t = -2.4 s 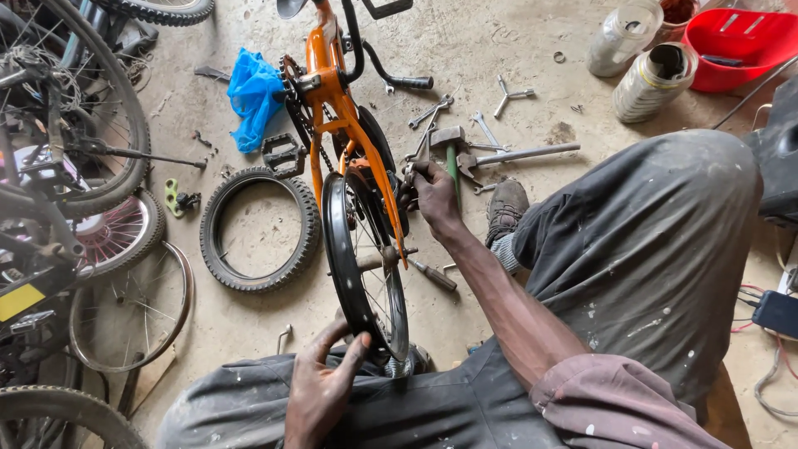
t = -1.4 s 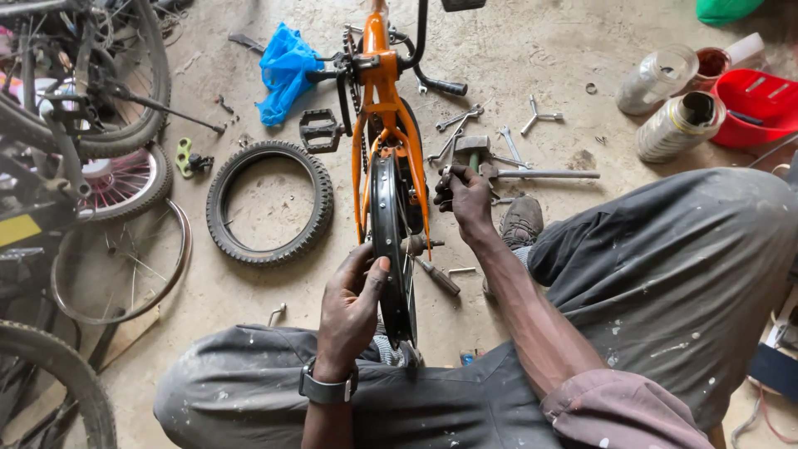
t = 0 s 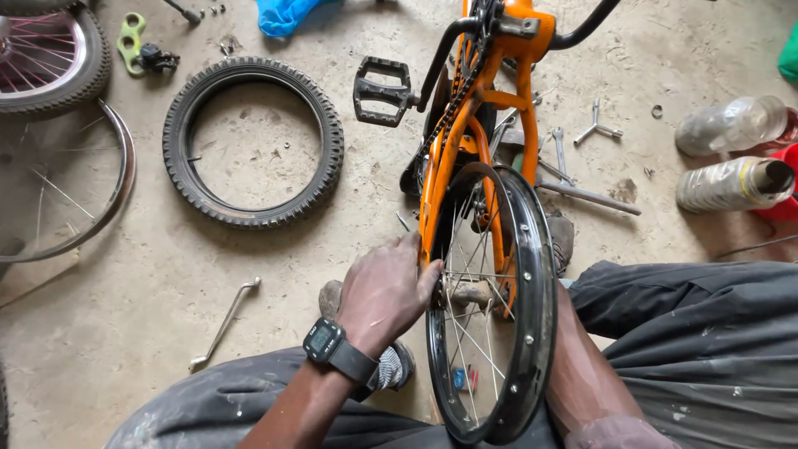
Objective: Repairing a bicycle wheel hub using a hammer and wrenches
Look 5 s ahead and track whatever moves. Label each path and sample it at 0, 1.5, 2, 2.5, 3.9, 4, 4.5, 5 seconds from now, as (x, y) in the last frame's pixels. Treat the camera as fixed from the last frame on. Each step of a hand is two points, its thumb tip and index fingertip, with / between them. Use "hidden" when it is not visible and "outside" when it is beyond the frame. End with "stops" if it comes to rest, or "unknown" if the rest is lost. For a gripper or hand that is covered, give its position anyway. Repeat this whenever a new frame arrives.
black spoked bicycle wheel without tire: (489, 303) (492, 300) (503, 314) (530, 334) (504, 308) (502, 307) (508, 312) (510, 314)
left hand: (434, 267)/(414, 244) (475, 276)/(471, 236) (487, 345)/(508, 332) (495, 321)/(516, 265) (491, 291)/(502, 267) (483, 288)/(496, 267) (496, 329)/(504, 318) (497, 349)/(496, 324)
right hand: (476, 179)/(469, 179) (490, 175)/(495, 163) (529, 181)/(529, 170) (549, 190)/(550, 179) (551, 191)/(552, 177) (551, 191)/(553, 176) (551, 191)/(552, 176) (538, 184)/(540, 169)

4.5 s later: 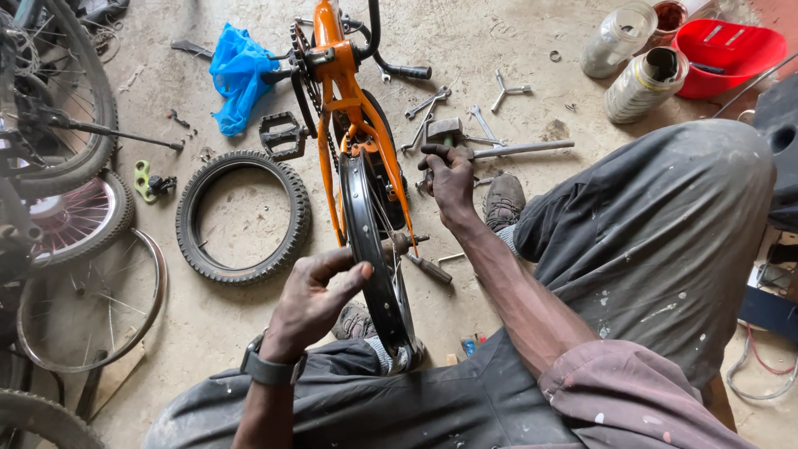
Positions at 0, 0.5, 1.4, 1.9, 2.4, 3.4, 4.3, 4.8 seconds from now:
black spoked bicycle wheel without tire: (377, 254) (372, 254) (364, 228) (377, 182) (371, 189) (373, 241) (368, 249) (371, 253)
left hand: (368, 269)/(378, 261) (364, 282)/(370, 267) (328, 198)/(325, 183) (363, 186)/(364, 179) (363, 183)/(360, 182) (346, 215)/(362, 196) (336, 188)/(354, 189) (324, 176)/(342, 176)
right hand: (430, 158)/(426, 147) (420, 157)/(417, 146) (420, 152)/(410, 146) (401, 171)/(388, 166) (381, 181)/(373, 171) (389, 168)/(392, 167) stops

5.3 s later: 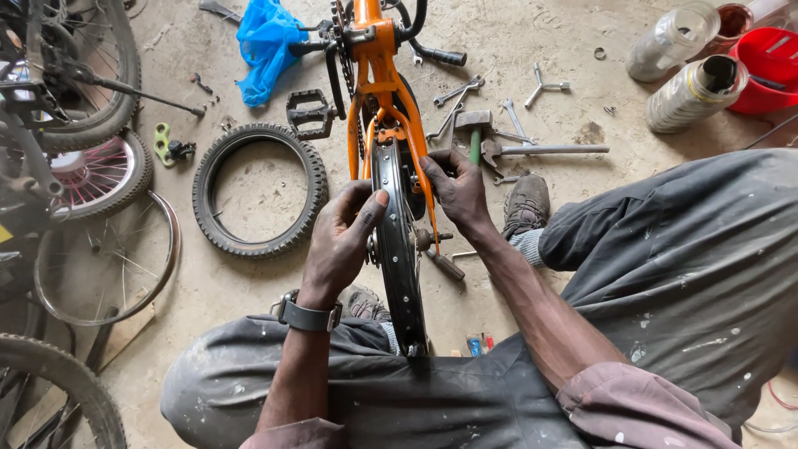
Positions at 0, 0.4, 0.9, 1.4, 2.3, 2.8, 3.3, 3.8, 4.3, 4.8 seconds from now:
black spoked bicycle wheel without tire: (399, 248) (400, 246) (399, 247) (408, 246) (409, 244) (403, 244) (406, 245) (406, 245) (408, 244) (417, 244)
left hand: (382, 196)/(387, 189) (375, 181)/(387, 177) (375, 189)/(386, 184) (379, 197)/(389, 188) (373, 194)/(382, 186) (360, 182)/(376, 181) (368, 197)/(382, 192) (366, 200)/(381, 196) (378, 205)/(391, 191) (387, 223)/(402, 203)

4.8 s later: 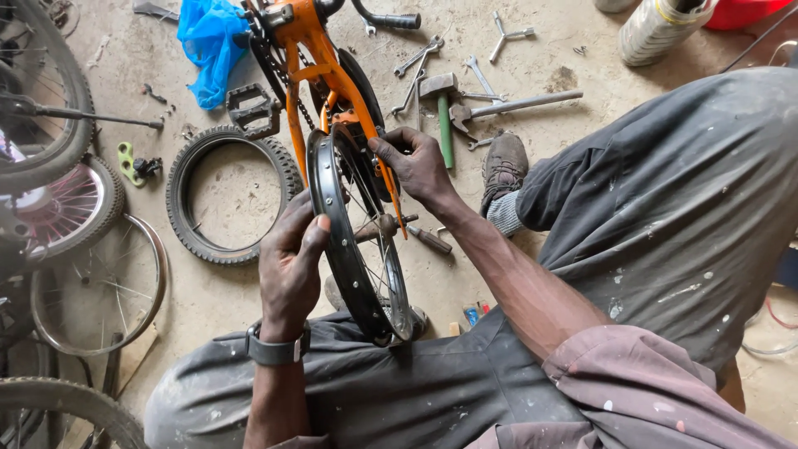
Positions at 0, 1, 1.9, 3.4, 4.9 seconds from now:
left hand: (320, 220)/(338, 196) (351, 256)/(365, 226) (383, 327)/(374, 296) (343, 222)/(333, 192) (334, 237)/(325, 211)
right hand: (368, 141)/(376, 145) (373, 166)/(357, 147) (354, 169)/(348, 158) (360, 167)/(350, 175) (370, 157)/(350, 149)

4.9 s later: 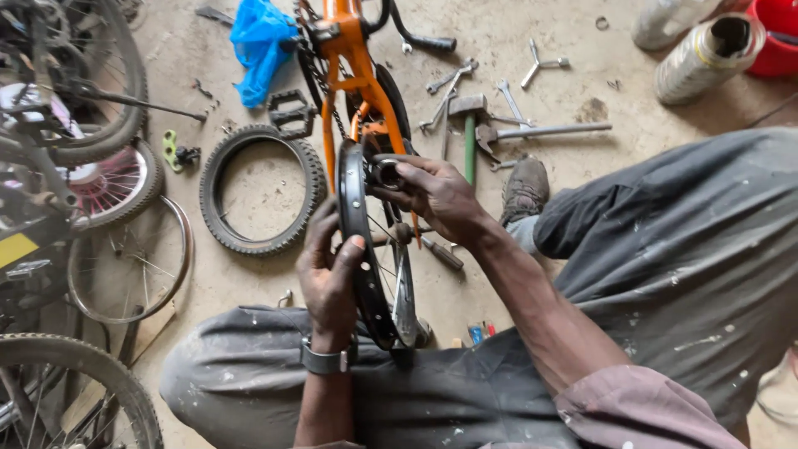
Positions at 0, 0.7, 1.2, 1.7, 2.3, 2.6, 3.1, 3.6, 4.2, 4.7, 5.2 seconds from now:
round metal spoke wrench: (388, 173) (386, 175) (389, 173) (389, 174) (390, 172) (389, 173) (369, 174) (359, 187) hidden hidden hidden
right hand: (404, 166)/(385, 156) (393, 180)/(383, 148) (396, 182)/(382, 146) (411, 176)/(381, 148) (406, 171)/(379, 147) (406, 170)/(384, 149) (378, 177)/(368, 156) (356, 186)/(354, 168) (351, 198)/(343, 179) (356, 195)/(346, 186) (356, 196)/(350, 178)

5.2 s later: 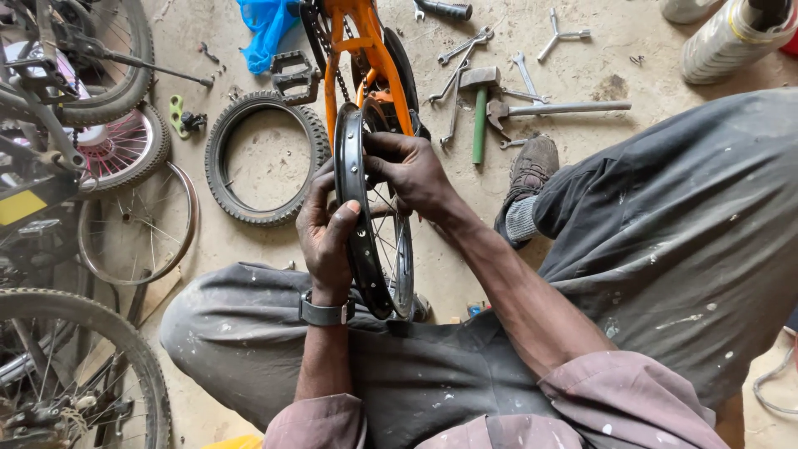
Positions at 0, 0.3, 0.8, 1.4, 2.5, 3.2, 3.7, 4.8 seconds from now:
black spoked bicycle wheel without tire: (373, 212) (369, 217) (364, 217) (358, 219) (357, 220) (358, 220) (362, 219) (364, 217)
left hand: (358, 207)/(356, 177) (360, 217)/(356, 180) (357, 218)/(361, 183) (354, 220)/(360, 185) (353, 216)/(357, 181) (355, 219)/(347, 180) (360, 216)/(330, 150) (362, 212)/(330, 159)
right hand: (358, 160)/(353, 141) (363, 158)/(351, 144) (366, 163)/(355, 146) (370, 167)/(356, 155) (368, 164)/(364, 147) (356, 179)/(354, 155) (365, 165)/(352, 154) (381, 147)/(382, 149)

